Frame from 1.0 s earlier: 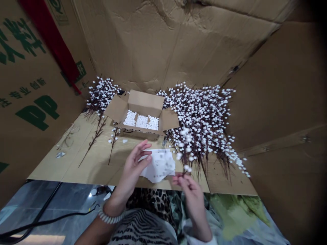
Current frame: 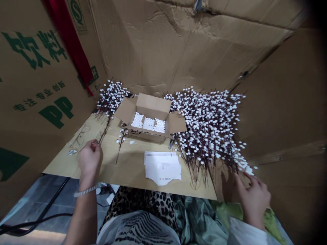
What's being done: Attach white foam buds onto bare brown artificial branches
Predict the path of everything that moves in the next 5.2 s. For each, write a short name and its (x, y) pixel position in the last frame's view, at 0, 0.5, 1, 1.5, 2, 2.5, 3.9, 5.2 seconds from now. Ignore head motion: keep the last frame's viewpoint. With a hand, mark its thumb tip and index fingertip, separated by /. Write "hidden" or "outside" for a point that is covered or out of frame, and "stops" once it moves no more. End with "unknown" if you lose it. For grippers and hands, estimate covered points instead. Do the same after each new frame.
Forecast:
bare brown branch: (106, 129) (145, 149) (156, 148) (152, 147) (151, 146) (152, 147) (168, 145) (167, 145)
small white paper scrap: hidden hidden hidden hidden hidden (166, 167) (174, 172) (180, 175)
left hand: (100, 145)/(98, 141) (141, 170)/(135, 166) (148, 176)/(139, 172) (153, 176)/(152, 177) (149, 173)/(151, 175) (148, 173)/(151, 174) (156, 180)/(158, 183) (153, 181)/(154, 185)
right hand: (237, 173)/(242, 172) (156, 193)/(154, 184) (142, 191)/(139, 200) (172, 166)/(170, 158) (169, 163)/(167, 164) (167, 164)/(164, 166) (178, 178)/(178, 177) (183, 179)/(183, 179)

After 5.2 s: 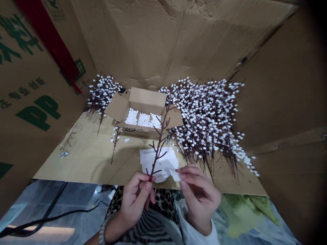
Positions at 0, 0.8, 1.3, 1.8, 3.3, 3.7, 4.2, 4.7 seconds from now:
bare brown branch: (159, 143) (164, 144) (166, 143) (164, 144) (165, 150) (165, 152) (166, 154) (169, 156)
small white paper scrap: (175, 175) (182, 162) (178, 144) (182, 144) (202, 133) (191, 138) (196, 140) (196, 143)
right hand: (178, 179)/(178, 179) (185, 165)/(186, 165) (185, 148)/(186, 146) (188, 148)/(188, 146) (207, 138)/(209, 135) (199, 145)/(198, 139) (204, 146)/(202, 141) (206, 146)/(202, 145)

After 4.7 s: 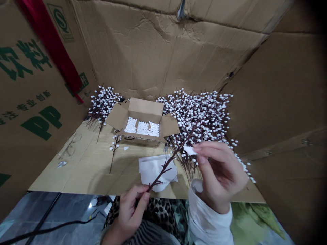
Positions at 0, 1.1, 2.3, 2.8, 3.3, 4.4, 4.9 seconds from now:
small white paper scrap: (190, 150) (208, 152) (206, 140) (207, 146) (206, 147) (205, 148) (202, 159)
right hand: (199, 153)/(195, 152) (215, 154)/(217, 153) (213, 144)/(214, 142) (214, 147)/(211, 147) (213, 148)/(210, 148) (212, 153)/(210, 152) (211, 163)/(210, 164)

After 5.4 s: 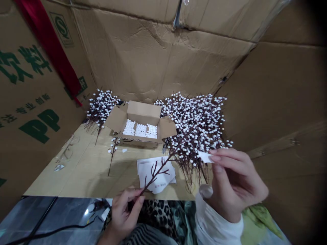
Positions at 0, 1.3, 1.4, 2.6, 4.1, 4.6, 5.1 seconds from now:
small white paper scrap: (205, 157) (177, 161) (178, 161) (184, 159) (176, 172) stops
right hand: (210, 160)/(208, 160) (182, 161)/(182, 159) (182, 161)/(182, 160) (190, 160)/(191, 158) (180, 174)/(180, 172) stops

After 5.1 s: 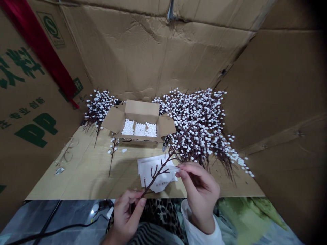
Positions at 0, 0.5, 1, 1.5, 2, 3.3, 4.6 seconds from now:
bare brown branch: (160, 169) (159, 168) (158, 169) (156, 167) (158, 169) (152, 152) (156, 158)
small white paper scrap: (174, 170) (175, 173) (171, 174) (174, 173) (172, 174) (167, 175) (159, 177)
left hand: (143, 196)/(144, 198) (143, 194)/(144, 196) (142, 196)/(143, 197) (141, 196)/(142, 196) (141, 197)/(142, 199) (136, 188)/(139, 187) (140, 189)/(140, 188)
right hand: (179, 171)/(178, 170) (181, 174)/(178, 173) (177, 173)/(174, 173) (180, 174)/(178, 173) (178, 178)/(175, 178) (174, 176)/(172, 175) (164, 176)/(163, 176)

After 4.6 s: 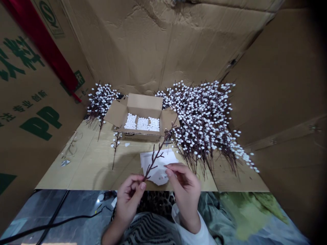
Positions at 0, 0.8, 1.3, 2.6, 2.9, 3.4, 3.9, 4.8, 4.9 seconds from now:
bare brown branch: (158, 152) (159, 154) (160, 160) (143, 150) (140, 149) (138, 140) (145, 117) (151, 137) (154, 139)
handful of white foam buds: hidden hidden hidden hidden hidden hidden hidden (176, 147) (173, 153)
left hand: (143, 182)/(143, 181) (142, 183)/(143, 184) (144, 185)/(146, 185) (136, 174)/(139, 170) (134, 175)/(139, 172) (128, 166)/(133, 166) (141, 137)/(143, 144) (147, 165)/(149, 169) (150, 169)/(152, 172)
right hand: (167, 170)/(166, 170) (169, 172)/(168, 172) (167, 174)/(167, 174) (171, 111)/(166, 106) (146, 126)/(144, 121) (142, 127)/(143, 126) (147, 120)/(149, 124) (175, 146)/(175, 141) (173, 149)/(172, 149)

